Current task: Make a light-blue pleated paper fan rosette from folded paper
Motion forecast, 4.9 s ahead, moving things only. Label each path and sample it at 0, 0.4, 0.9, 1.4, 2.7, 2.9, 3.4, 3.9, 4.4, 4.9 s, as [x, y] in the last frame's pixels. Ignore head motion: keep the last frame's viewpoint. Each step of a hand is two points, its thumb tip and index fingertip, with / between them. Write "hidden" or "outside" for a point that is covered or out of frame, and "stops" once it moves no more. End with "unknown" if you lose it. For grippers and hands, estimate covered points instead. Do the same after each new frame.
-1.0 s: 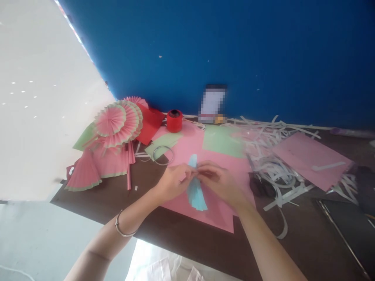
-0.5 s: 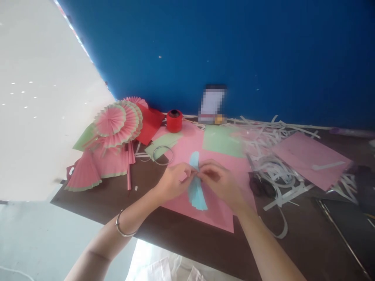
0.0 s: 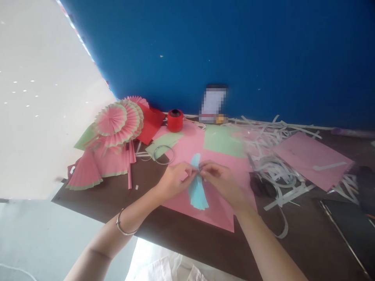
light-blue pleated paper fan: [197, 187] [197, 185] [195, 183] [191, 180] [191, 182] [190, 183] [187, 184] [191, 186] stops
left hand: [193, 173]/[188, 177] [193, 172]/[187, 176] [190, 168]/[180, 172] [191, 169]/[185, 173] [195, 167]/[182, 170] [195, 169]/[185, 171] [194, 172]/[185, 165] [195, 174]/[184, 167] [193, 175]/[182, 169] [192, 177]/[186, 172]
right hand: [201, 169]/[202, 176] [201, 166]/[202, 173] [203, 166]/[203, 173] [201, 177]/[196, 173] [200, 178]/[196, 176] [200, 178]/[195, 176] [197, 181]/[192, 177] [201, 179]/[194, 179] [199, 178]/[196, 179] [199, 173]/[199, 178]

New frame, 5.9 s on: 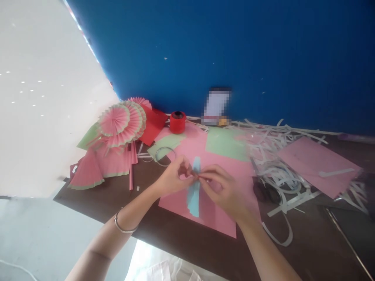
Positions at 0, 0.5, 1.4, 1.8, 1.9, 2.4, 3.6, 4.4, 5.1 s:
right hand: [203, 178]/[199, 180] [204, 179]/[198, 179] [203, 183]/[196, 180] [203, 181]/[196, 178] [203, 181]/[196, 179] [205, 181]/[198, 184] [205, 184]/[193, 171] [202, 174]/[198, 176] [203, 175]/[201, 177]

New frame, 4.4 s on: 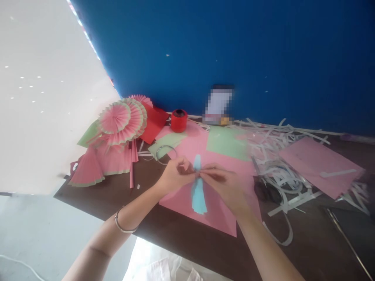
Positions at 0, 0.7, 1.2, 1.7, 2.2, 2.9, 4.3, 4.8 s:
left hand: [200, 175]/[184, 171] [199, 175]/[185, 173] [198, 173]/[183, 173] [195, 174]/[184, 175] [194, 173]/[183, 176] [196, 173]/[185, 176] [197, 173]/[194, 172] [194, 171]/[191, 172]

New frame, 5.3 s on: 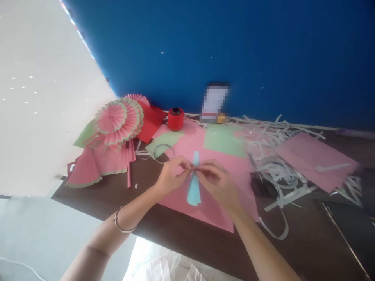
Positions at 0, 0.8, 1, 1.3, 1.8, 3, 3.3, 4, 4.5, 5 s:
light-blue pleated paper fan: [194, 184] [195, 185] [195, 185] [198, 185] [201, 185] [198, 183] [196, 182] [189, 181] [195, 185] [188, 178]
left hand: [190, 169]/[187, 171] [193, 171]/[198, 168] [194, 171]/[197, 171] [193, 173]/[197, 172] [193, 172]/[196, 172] [193, 170]/[197, 168] [197, 170]/[198, 170] [194, 166]/[196, 168] [195, 168]/[196, 173] [179, 151]/[186, 153]
right hand: [198, 172]/[196, 172] [198, 171]/[198, 173] [198, 170]/[198, 173] [200, 169]/[200, 172] [198, 168]/[197, 171] [200, 167]/[198, 170] [201, 166]/[198, 170] [199, 168]/[198, 171] [200, 169]/[198, 172] [206, 165]/[203, 165]

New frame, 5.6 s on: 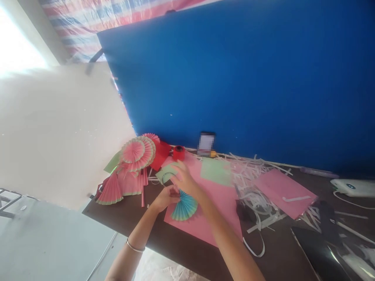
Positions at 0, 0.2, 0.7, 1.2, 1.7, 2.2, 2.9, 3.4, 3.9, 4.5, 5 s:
light-blue pleated paper fan: [185, 206] [181, 185] [190, 188] [193, 180] [190, 178] [190, 178] [151, 177] stops
light-green paper strip: [168, 169] [168, 169] [168, 169] [168, 169] [168, 169] [168, 169] [168, 169] [179, 166] [198, 193] [195, 195] [194, 193]
left hand: [181, 199]/[178, 192] [182, 191]/[179, 189] [182, 196]/[186, 192] [184, 185]/[192, 183] [183, 183]/[187, 182] [182, 182]/[182, 180] [168, 181]/[170, 179] [178, 170]/[179, 168] [192, 202]/[199, 199] [183, 196]/[186, 198] [183, 192]/[184, 194]
right hand: [175, 175]/[172, 167] [203, 182]/[202, 176] [206, 201]/[204, 199] [208, 200]/[206, 200] [217, 197]/[216, 196] [218, 197]/[217, 196] [215, 197]/[213, 195] [214, 198]/[212, 196] [204, 204]/[202, 201] [203, 202]/[202, 203] [204, 198]/[204, 199]

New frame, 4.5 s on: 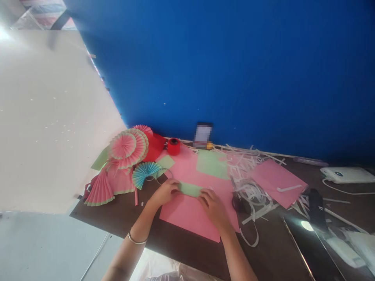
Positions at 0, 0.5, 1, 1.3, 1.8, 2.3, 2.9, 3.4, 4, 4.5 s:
left hand: [179, 191]/[181, 193] [179, 187]/[179, 189] [175, 183]/[180, 184] unknown
right hand: [199, 197]/[198, 198] [200, 192]/[200, 193] [200, 187]/[202, 191] [200, 186]/[200, 189] [200, 186]/[201, 189] [200, 185]/[201, 188] [199, 185]/[201, 188] [191, 199]/[186, 188] [202, 198]/[201, 192] [200, 193]/[195, 194]

